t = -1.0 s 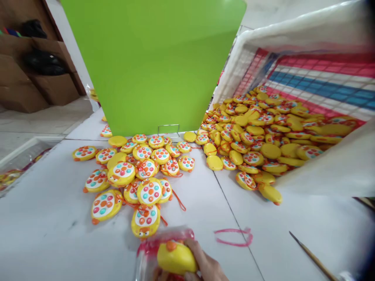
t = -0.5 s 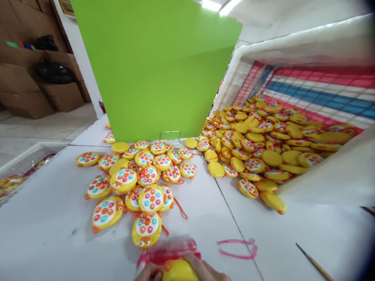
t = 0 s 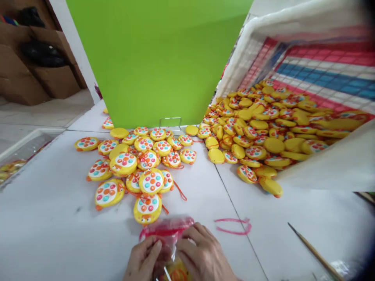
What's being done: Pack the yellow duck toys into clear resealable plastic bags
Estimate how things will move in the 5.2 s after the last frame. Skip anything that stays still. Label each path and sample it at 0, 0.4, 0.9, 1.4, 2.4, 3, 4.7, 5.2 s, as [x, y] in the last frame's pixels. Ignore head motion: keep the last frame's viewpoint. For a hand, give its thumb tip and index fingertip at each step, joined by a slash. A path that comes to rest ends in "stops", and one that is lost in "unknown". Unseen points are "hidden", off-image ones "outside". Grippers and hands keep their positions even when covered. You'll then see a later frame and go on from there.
yellow duck toy: [177, 271] outside outside outside outside outside hidden hidden
clear resealable bag: [170, 259] [169, 279] outside outside outside outside hidden hidden
yellow duck toy: [187, 156] [187, 156] [187, 156] [187, 156] [187, 156] [187, 156] [186, 173] [178, 178]
pink seal strip: hidden hidden hidden hidden [239, 228] [256, 243] stops
right hand: [176, 247]/[178, 253] [165, 243]/[166, 249] [211, 213]/[206, 216] [165, 239]/[163, 246] [252, 234]/[246, 209] [197, 248]/[198, 248] [197, 172]/[190, 173] [185, 191]/[182, 174]

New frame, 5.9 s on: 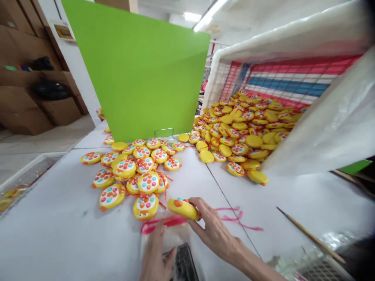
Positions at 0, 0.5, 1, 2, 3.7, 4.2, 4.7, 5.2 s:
yellow duck toy: [183, 208] [181, 245] [177, 238] [191, 254] outside outside outside [182, 274]
clear resealable bag: [170, 254] [170, 254] [170, 254] [172, 268] outside outside outside [177, 272]
left hand: [166, 245]/[161, 221] [175, 253]/[181, 236] [170, 246]/[168, 228] [169, 240]/[176, 231] unknown
right hand: [190, 220]/[186, 205] [181, 254]/[181, 239] [182, 239]/[181, 229] [201, 253]/[194, 243] [164, 241]/[165, 246] [180, 224]/[177, 229] [168, 234]/[165, 239] [245, 212]/[244, 216]

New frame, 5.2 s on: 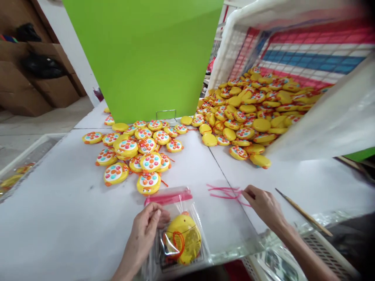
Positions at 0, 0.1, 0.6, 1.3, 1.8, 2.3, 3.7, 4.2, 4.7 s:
yellow duck toy: [183, 238] [184, 238] [183, 238] [182, 237] [177, 240] outside hidden hidden hidden
clear resealable bag: [178, 237] [179, 236] [178, 238] [178, 240] [172, 240] outside hidden hidden hidden
yellow duck toy: [151, 162] [151, 162] [151, 162] [151, 162] [151, 162] [147, 162] [168, 201] [176, 206] [177, 248]
clear resealable bag: hidden hidden hidden hidden hidden [167, 232] hidden [174, 249] [174, 248]
pink seal strip: [224, 188] [220, 186] [195, 170] [191, 176] stops
left hand: [163, 208]/[163, 214] [163, 208]/[164, 213] [164, 209]/[164, 213] [161, 209]/[161, 213] [152, 220]/[145, 225] [148, 228]/[151, 217] unknown
right hand: [244, 191]/[243, 194] [246, 194]/[239, 191] [205, 196]/[200, 183] [189, 206]/[191, 206] [198, 206]/[191, 213] [156, 167]/[143, 160] [175, 208]/[173, 198] [183, 203]/[179, 195] [177, 215]/[182, 226]

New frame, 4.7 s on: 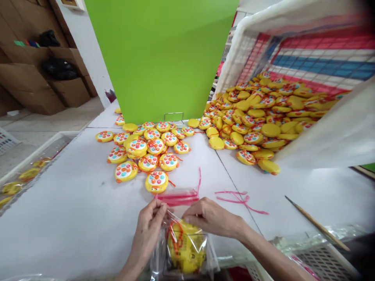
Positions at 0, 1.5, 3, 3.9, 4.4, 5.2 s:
clear resealable bag: [183, 246] [182, 238] hidden hidden hidden hidden
yellow duck toy: [156, 182] [156, 182] [153, 183] [191, 202] [193, 198] [182, 206]
clear resealable bag: hidden hidden [182, 233] [182, 233] [182, 233] [183, 242]
right hand: [186, 215]/[191, 226] [249, 199]/[246, 199] [160, 190]/[148, 177] [197, 205]/[192, 194] [202, 205]/[192, 197] [191, 203]/[183, 191]

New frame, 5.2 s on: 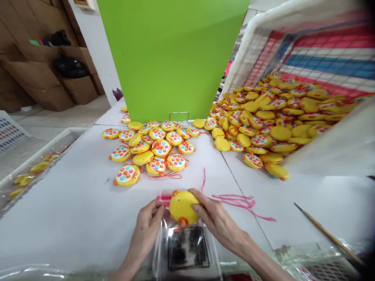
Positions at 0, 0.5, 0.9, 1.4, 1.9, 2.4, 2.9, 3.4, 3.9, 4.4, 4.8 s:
yellow duck toy: [185, 207] [188, 236] [189, 242] [189, 237] [190, 234] [190, 234] [184, 237] outside hidden hidden hidden
clear resealable bag: [185, 244] [184, 235] [185, 239] [188, 236] [187, 236] [187, 236] [182, 237] outside hidden hidden hidden
yellow duck toy: [176, 162] [176, 162] [176, 162] [176, 162] [176, 162] [176, 162] [176, 162] [174, 160] [198, 167] [195, 185] [187, 196]
pink seal strip: hidden hidden [176, 200] [205, 191] [234, 197] hidden hidden hidden hidden hidden hidden
left hand: [167, 203]/[168, 210] [172, 198]/[173, 201] [174, 206]/[180, 210] [169, 205]/[171, 212] [171, 207]/[171, 208] [170, 206]/[168, 205] [161, 215]/[153, 220] [140, 213]/[140, 203] [183, 211]/[188, 202] [181, 205]/[178, 187] [187, 203]/[183, 191]
right hand: [195, 204]/[187, 191] [186, 202]/[185, 208] [173, 207]/[173, 208] [217, 186]/[214, 189] [247, 193]/[238, 190] [198, 203]/[198, 202] [207, 207]/[199, 213] [179, 165]/[169, 157] [203, 174]/[197, 163] [197, 191]/[189, 185] [188, 204]/[187, 188]

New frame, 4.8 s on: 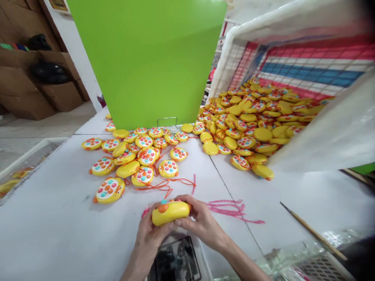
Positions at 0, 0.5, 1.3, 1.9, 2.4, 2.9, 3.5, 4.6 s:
yellow duck toy: [171, 212] [173, 221] [181, 202] [186, 215] [190, 229] [170, 226] [174, 264] [178, 273]
clear resealable bag: [175, 250] [175, 250] [175, 250] [175, 250] [175, 250] [176, 263] [174, 265] [177, 268]
left hand: [173, 218]/[170, 204] [167, 227]/[171, 212] [175, 239]/[176, 226] [168, 228]/[173, 232] [168, 230]/[173, 233] [161, 237]/[162, 245] [160, 215]/[161, 225] [161, 231]/[167, 238]
right hand: [174, 221]/[173, 202] [176, 232]/[173, 213] [187, 202]/[185, 193] [195, 211]/[193, 206] [200, 229]/[192, 216] [180, 220]/[175, 212] [179, 238]/[177, 247] [185, 213]/[182, 218]

